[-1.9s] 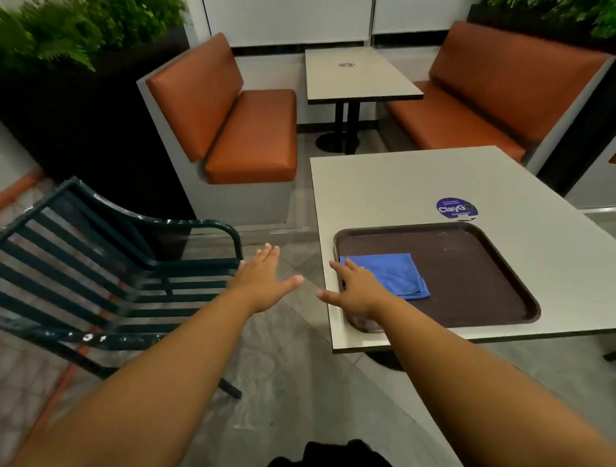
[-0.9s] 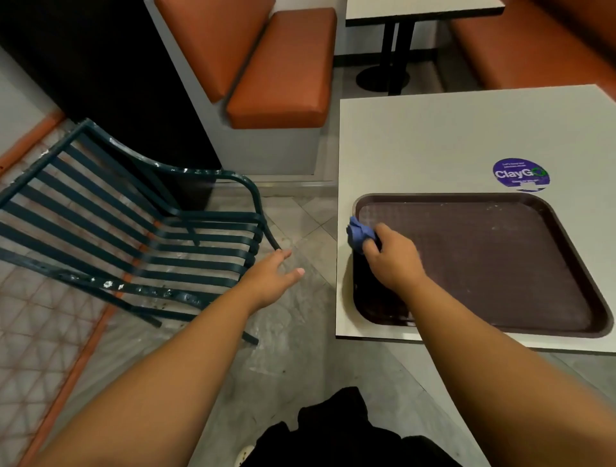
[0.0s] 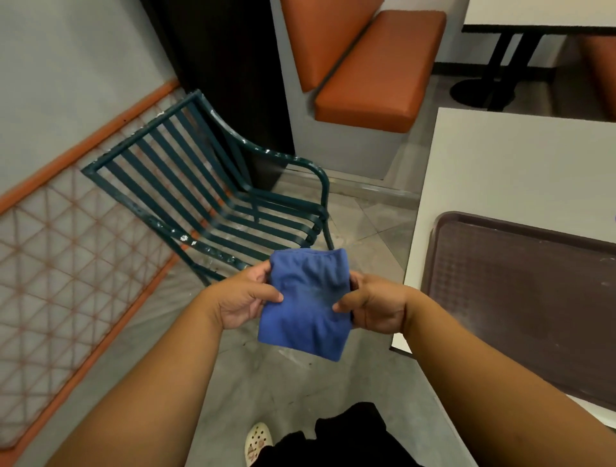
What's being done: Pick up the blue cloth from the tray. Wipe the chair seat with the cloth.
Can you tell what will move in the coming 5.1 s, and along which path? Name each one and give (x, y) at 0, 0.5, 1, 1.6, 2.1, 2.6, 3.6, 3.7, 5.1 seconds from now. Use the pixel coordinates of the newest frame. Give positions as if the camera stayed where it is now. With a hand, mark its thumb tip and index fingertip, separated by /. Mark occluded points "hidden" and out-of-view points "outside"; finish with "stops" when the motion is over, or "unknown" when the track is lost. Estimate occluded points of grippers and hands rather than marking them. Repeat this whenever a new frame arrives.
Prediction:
blue cloth: (307, 302) (269, 297) (263, 312) (248, 296) (261, 281) (252, 270) (254, 284) (255, 285) (246, 255)
left hand: (285, 302)/(297, 265) (235, 296)/(240, 289) (242, 306)/(244, 284) (236, 289)/(240, 270) (217, 269)/(217, 265) (224, 258)/(236, 262) (219, 260)/(238, 264) stops
right hand: (330, 309)/(310, 277) (309, 289)/(292, 295) (301, 297)/(281, 301) (252, 294)/(237, 289) (263, 275)/(260, 278) (249, 280)/(257, 261) (262, 278)/(257, 280) (265, 280)/(260, 276) (238, 273)/(243, 256)

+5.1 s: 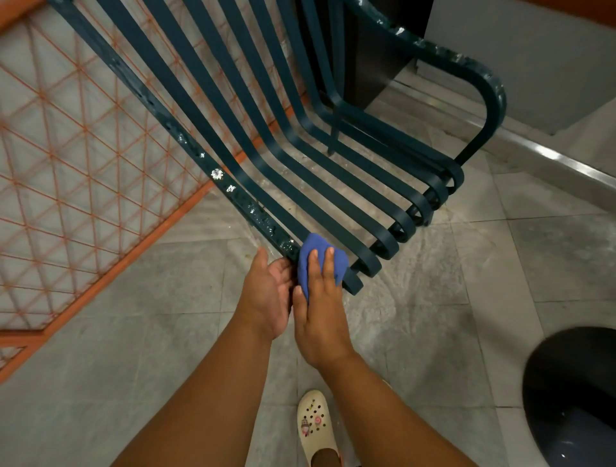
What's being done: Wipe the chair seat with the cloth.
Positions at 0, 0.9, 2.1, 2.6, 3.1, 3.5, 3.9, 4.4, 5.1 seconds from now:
blue cloth: (321, 263) (287, 238) (273, 215) (277, 239) (265, 220) (269, 242) (275, 241) (256, 230) (252, 213)
left hand: (268, 246)/(302, 255) (243, 249)/(276, 248) (219, 233)/(252, 237) (212, 234)/(247, 236) (208, 237)/(243, 238) (209, 227)/(246, 229) (220, 206)/(253, 208) (215, 200)/(252, 209) (253, 209)/(269, 225)
right hand: (296, 283)/(313, 248) (284, 256)/(283, 216) (269, 251)/(261, 205) (259, 226)/(269, 223) (252, 248)/(251, 204) (263, 224)/(271, 195) (272, 231)/(273, 204) (253, 220)/(259, 187) (245, 238)/(255, 189)

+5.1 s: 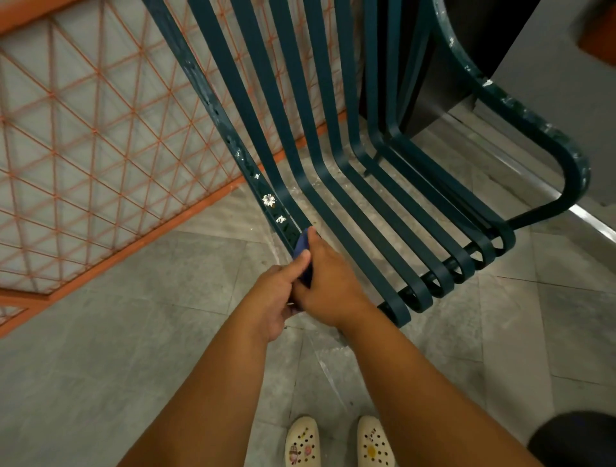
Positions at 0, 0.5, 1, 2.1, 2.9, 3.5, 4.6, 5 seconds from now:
blue cloth: (303, 252) (305, 236) (303, 231) (299, 224) (279, 200) (267, 189) (256, 176) (267, 196)
left hand: (308, 252)/(317, 267) (320, 266)/(326, 252) (320, 252)/(319, 243) (304, 246)/(301, 235) (298, 212)/(281, 191) (279, 194)/(263, 183) (271, 178)/(249, 177) (276, 188)/(259, 190)
right hand: (292, 278)/(310, 226) (321, 274)/(335, 247) (331, 262)/(325, 282) (315, 245)/(316, 259) (311, 247)/(315, 250) (291, 233)/(299, 210) (289, 234)/(295, 219) (290, 235)/(293, 223)

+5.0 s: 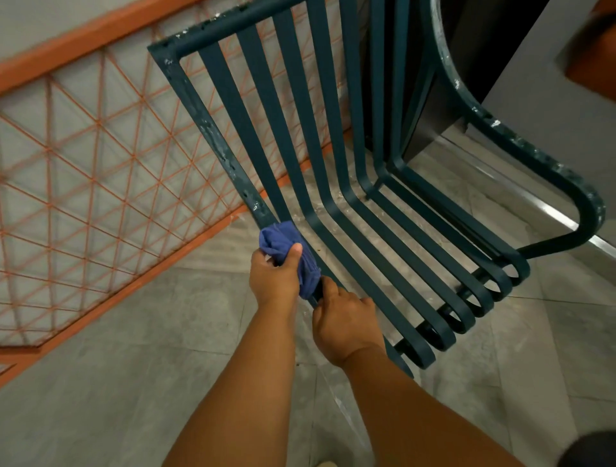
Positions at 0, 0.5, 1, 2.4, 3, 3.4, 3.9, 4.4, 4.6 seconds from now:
blue cloth: (289, 252) (275, 233) (282, 238) (262, 208) (251, 188) (251, 187) (250, 185) (245, 182) (226, 153)
left hand: (298, 245)/(279, 245) (285, 229)/(264, 230) (296, 245)/(283, 230) (276, 210)/(258, 207) (264, 188)/(243, 186) (264, 191)/(247, 191) (265, 198)/(251, 193) (267, 215)/(253, 168) (249, 185)/(235, 141)
right hand: (320, 297)/(319, 281) (318, 295)/(320, 275) (318, 296)/(318, 277) (282, 250)/(287, 222) (282, 250)/(288, 221) (282, 252)/(288, 222) (282, 251)/(287, 223) (281, 260)/(284, 231) (280, 253)/(286, 224)

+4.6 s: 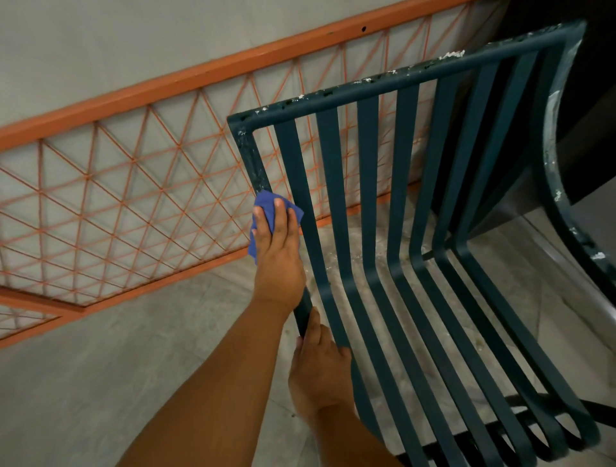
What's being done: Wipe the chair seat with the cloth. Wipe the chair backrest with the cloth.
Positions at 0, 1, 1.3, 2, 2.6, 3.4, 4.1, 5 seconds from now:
blue cloth: (275, 218) (283, 254) (275, 213) (259, 204) (244, 172) (229, 156) (233, 127) (239, 121)
left hand: (289, 252)/(287, 210) (246, 233)/(262, 236) (243, 218)/(252, 216) (225, 216)/(240, 214) (230, 225)/(252, 227) (262, 243)/(272, 231) (270, 236)/(262, 216) (232, 239)/(230, 215)
right hand: (299, 336)/(315, 303) (267, 290)/(273, 256) (280, 222)/(286, 197) (258, 196)/(281, 187) (254, 186)/(248, 176) (250, 162)/(234, 152) (240, 102)/(239, 94) (245, 174)/(246, 156)

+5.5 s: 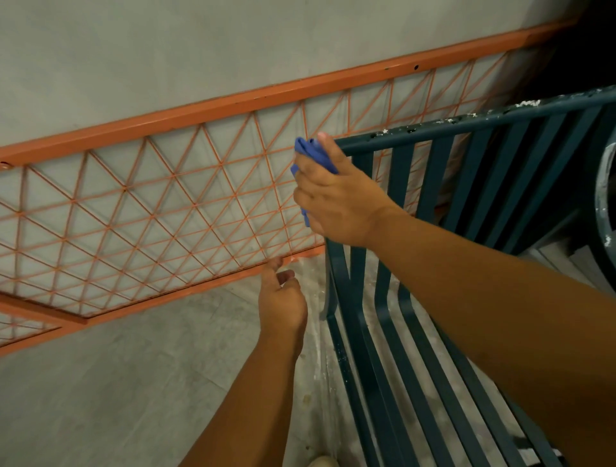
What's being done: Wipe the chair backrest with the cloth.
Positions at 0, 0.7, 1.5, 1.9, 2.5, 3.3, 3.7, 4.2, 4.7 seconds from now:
blue cloth: (312, 161) (298, 160) (367, 129) (365, 125) (368, 136) (394, 126) (414, 129) (380, 130) (380, 137)
left hand: (288, 277)/(281, 253) (302, 180)/(300, 164) (323, 132)/(320, 111) (327, 143)/(336, 140) (321, 143)/(330, 139) (316, 142)/(333, 142) (321, 145)/(331, 143) stops
right hand: (312, 208)/(316, 183) (304, 159)/(302, 131) (347, 168)/(350, 124) (360, 143)/(352, 120) (360, 160)/(353, 116) (359, 149)/(351, 125) (377, 141)/(370, 126) (384, 164)/(358, 125) (385, 167)/(360, 127)

